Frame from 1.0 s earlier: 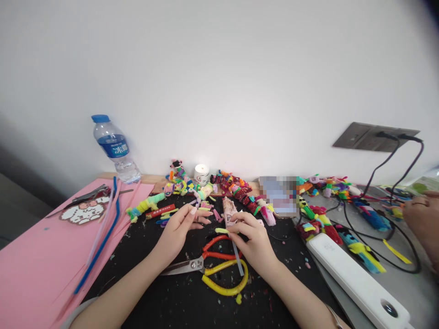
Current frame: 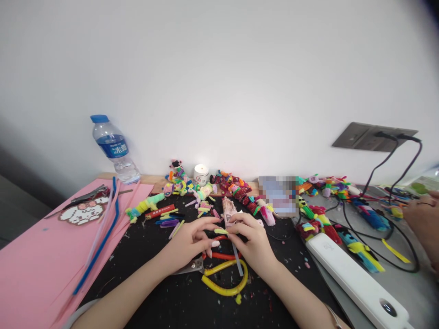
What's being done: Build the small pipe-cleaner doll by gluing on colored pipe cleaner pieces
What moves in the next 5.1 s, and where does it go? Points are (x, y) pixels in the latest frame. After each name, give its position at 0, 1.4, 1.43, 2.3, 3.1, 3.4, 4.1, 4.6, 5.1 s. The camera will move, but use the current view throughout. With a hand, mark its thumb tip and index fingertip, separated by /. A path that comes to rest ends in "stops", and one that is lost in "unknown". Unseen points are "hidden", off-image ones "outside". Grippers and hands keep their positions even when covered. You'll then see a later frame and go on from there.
left hand: (217, 241)/(220, 221) (220, 242)/(219, 243) (219, 241)/(217, 245) (202, 217)/(199, 235) (204, 221)/(209, 222) (195, 229)/(197, 237) (210, 233)/(216, 233) (210, 234)/(215, 236) (209, 233)/(215, 237)

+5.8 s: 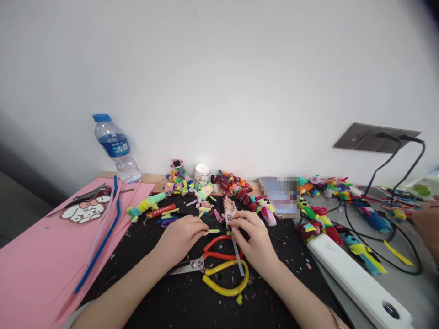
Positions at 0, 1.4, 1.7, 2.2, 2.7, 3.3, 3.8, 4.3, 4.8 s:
short yellow-green pipe cleaner piece: (204, 209) (204, 209) (206, 215) (206, 217) (210, 216) (221, 234) stops
left hand: (206, 229)/(209, 232) (197, 219)/(206, 209) (198, 217)/(204, 217) (197, 218)/(204, 217) (203, 218)/(211, 218) (214, 231)/(221, 235) (215, 232)/(217, 239) (217, 234)/(214, 243) (216, 233)/(212, 242)
right hand: (235, 227)/(227, 226) (231, 236)/(221, 234) (231, 235)/(221, 234) (232, 235)/(222, 233) (231, 232)/(222, 223) (227, 234)/(222, 236) (227, 235)/(225, 237) (228, 233)/(225, 234) (229, 234)/(224, 239)

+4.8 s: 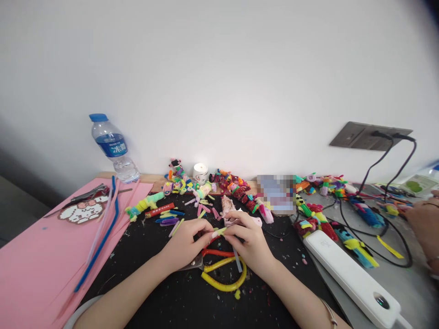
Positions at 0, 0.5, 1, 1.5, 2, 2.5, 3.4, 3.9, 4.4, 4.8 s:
left hand: (215, 231)/(211, 240) (214, 232)/(210, 241) (214, 233)/(210, 242) (214, 231)/(211, 240) (216, 233)/(215, 237) (218, 234)/(218, 237) (217, 234)/(216, 240) (222, 246)/(216, 253) (220, 242)/(217, 246) (220, 243)/(218, 249)

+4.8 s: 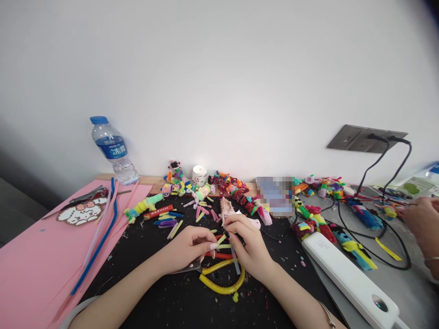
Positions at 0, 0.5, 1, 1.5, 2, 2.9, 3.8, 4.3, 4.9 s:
pink hot glue gun: (229, 212) (229, 212) (229, 212) (229, 212) (229, 212) (235, 216) (234, 222) stops
short yellow-green pipe cleaner piece: (220, 241) (219, 232) (219, 232) (217, 227) (219, 230) (205, 211) stops
left hand: (217, 244)/(216, 251) (214, 234)/(212, 244) (215, 235)/(214, 244) (214, 233)/(212, 246) (213, 234)/(213, 242) (202, 218)/(204, 222) (200, 217)/(203, 221) stops
right hand: (231, 234)/(226, 238) (228, 233)/(225, 239) (227, 234)/(225, 241) (224, 236)/(222, 244) (225, 234)/(224, 240) (240, 222)/(236, 213) (229, 229)/(233, 230) (229, 228)/(232, 229) (231, 227)/(231, 225)

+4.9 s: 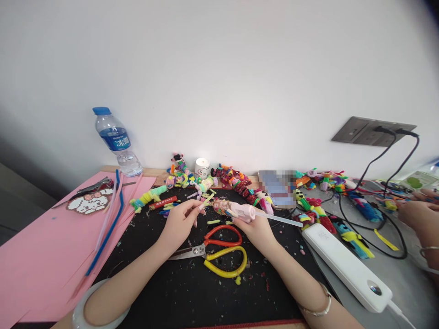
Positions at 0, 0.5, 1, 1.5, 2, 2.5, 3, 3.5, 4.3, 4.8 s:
pink hot glue gun: (238, 211) (237, 210) (237, 209) (234, 209) (237, 209) (238, 208) (237, 201) stops
short yellow-green pipe cleaner piece: (207, 200) (206, 199) (203, 201) (202, 199) (205, 201) (209, 204) (215, 214) (217, 217) (217, 219) (217, 221)
left hand: (203, 206)/(205, 210) (203, 205)/(204, 210) (198, 202)/(199, 206) (200, 204)/(199, 209) (204, 205)/(204, 213) (207, 207)/(206, 216) (212, 215)/(212, 223) (213, 217)/(213, 225) (211, 221)/(213, 227) (210, 223)/(216, 222)
right hand: (234, 217)/(234, 216) (234, 216)/(233, 212) (235, 214)/(236, 219) (247, 219)/(236, 202) (258, 217)/(241, 201) (249, 215)/(241, 200) (224, 217)/(218, 207) (227, 217)/(221, 211) (226, 216)/(222, 216) (225, 218)/(220, 218)

